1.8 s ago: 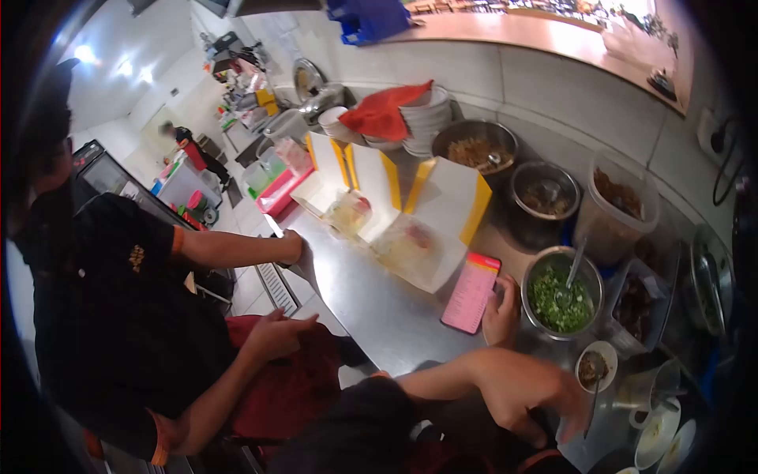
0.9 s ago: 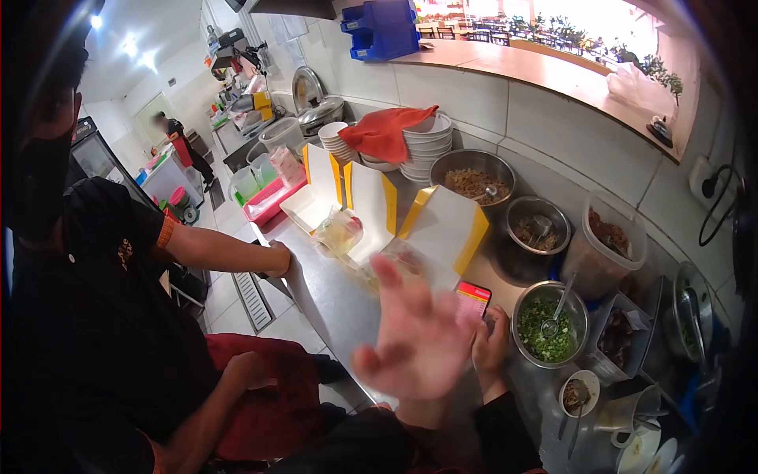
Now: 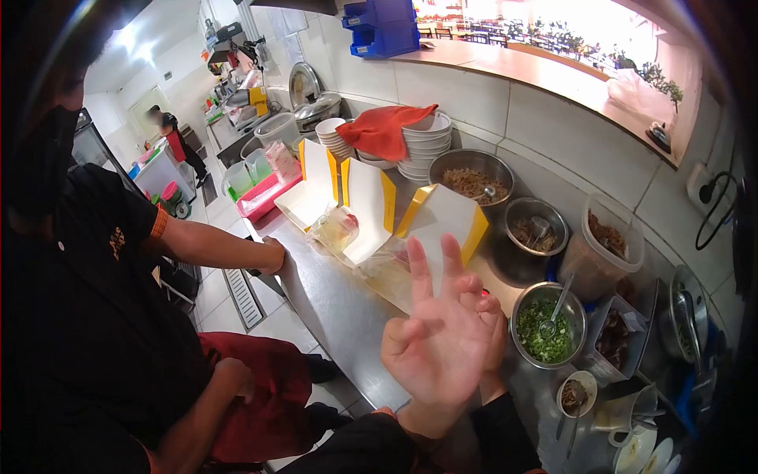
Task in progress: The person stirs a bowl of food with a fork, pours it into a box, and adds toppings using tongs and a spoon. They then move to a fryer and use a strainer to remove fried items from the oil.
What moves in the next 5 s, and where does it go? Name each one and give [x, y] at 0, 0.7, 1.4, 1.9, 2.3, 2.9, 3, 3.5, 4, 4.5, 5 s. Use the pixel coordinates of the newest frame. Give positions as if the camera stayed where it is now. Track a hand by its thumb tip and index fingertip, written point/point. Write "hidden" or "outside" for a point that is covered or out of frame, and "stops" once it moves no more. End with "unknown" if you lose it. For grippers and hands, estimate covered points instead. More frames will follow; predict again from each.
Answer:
left hand: [407, 331]/[422, 242] [379, 331]/[326, 248] [447, 373]/[395, 254] outside/[417, 361] outside/[532, 424] outside/[556, 392] [453, 461]/[504, 333] [419, 438]/[372, 282] outside/[468, 346] [309, 380]/[302, 238] [114, 159]/[154, 90]

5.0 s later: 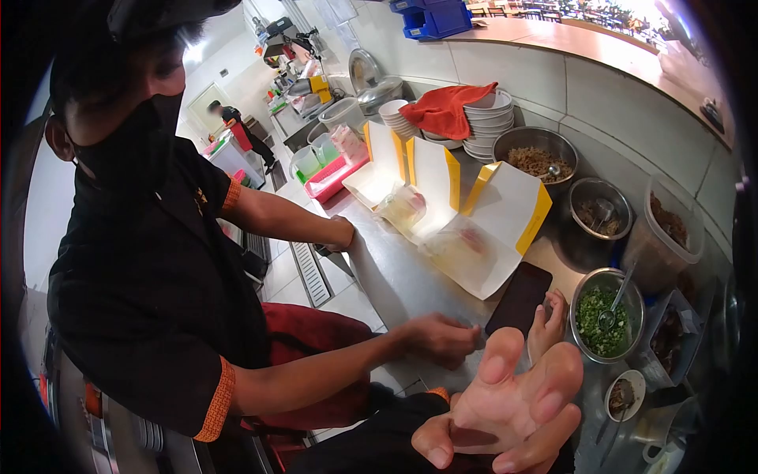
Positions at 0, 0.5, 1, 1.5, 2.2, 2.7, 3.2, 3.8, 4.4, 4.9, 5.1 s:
left hand: [174, 138]/[207, 81] [290, 234]/[321, 155] [524, 414]/[582, 348] outside unknown

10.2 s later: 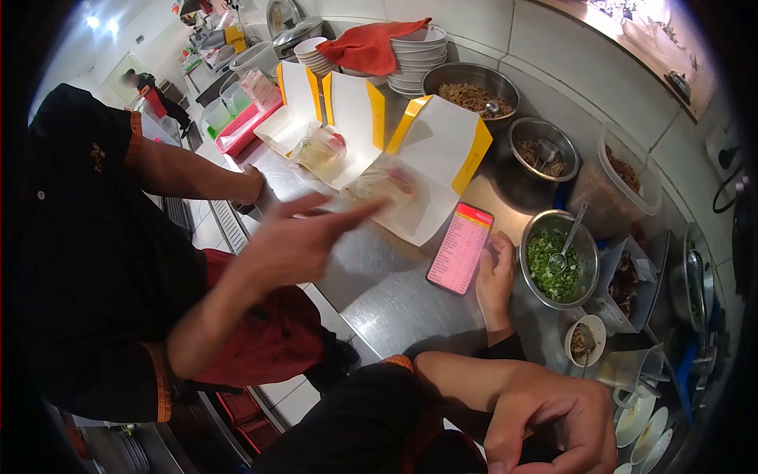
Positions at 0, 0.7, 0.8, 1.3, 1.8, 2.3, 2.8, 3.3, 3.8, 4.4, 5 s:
left hand: outside outside outside outside outside outside outside outside [365, 272]/[386, 281] [360, 264]/[362, 277] [393, 283]/[395, 308]
right hand: [487, 253]/[498, 233] [487, 252]/[494, 237] [487, 253]/[494, 239] [488, 252]/[494, 239] [470, 264]/[476, 244] [464, 273]/[458, 271] [461, 272]/[457, 271] [467, 266]/[464, 265] [483, 259]/[482, 250] [484, 258]/[491, 240] [485, 256]/[494, 240]

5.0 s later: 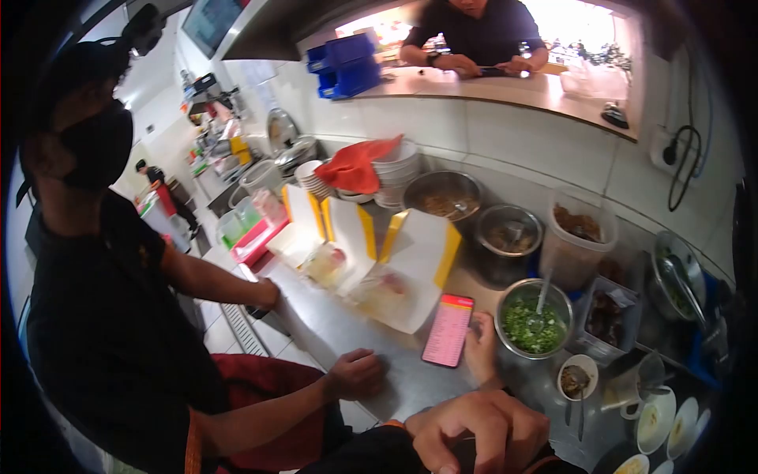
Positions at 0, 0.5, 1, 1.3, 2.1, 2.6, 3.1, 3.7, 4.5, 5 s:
left hand: [390, 359]/[392, 376] [485, 428]/[502, 455] [480, 439]/[500, 465] [466, 427]/[486, 453] [368, 351]/[374, 359] [442, 414]/[466, 425] [452, 464]/[487, 457] [438, 458]/[474, 454] [434, 446]/[473, 449] [430, 441]/[473, 446]

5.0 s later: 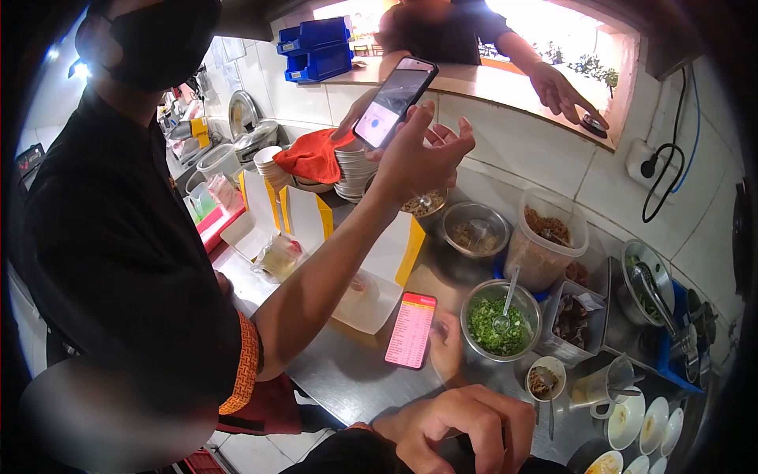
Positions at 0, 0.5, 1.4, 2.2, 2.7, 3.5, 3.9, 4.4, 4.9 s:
left hand: [422, 473]/[467, 472] [424, 473]/[469, 472] [526, 462]/[533, 444] outside/[519, 469] outside outside [453, 471]/[479, 462] [466, 471]/[488, 467] [461, 470]/[481, 465]

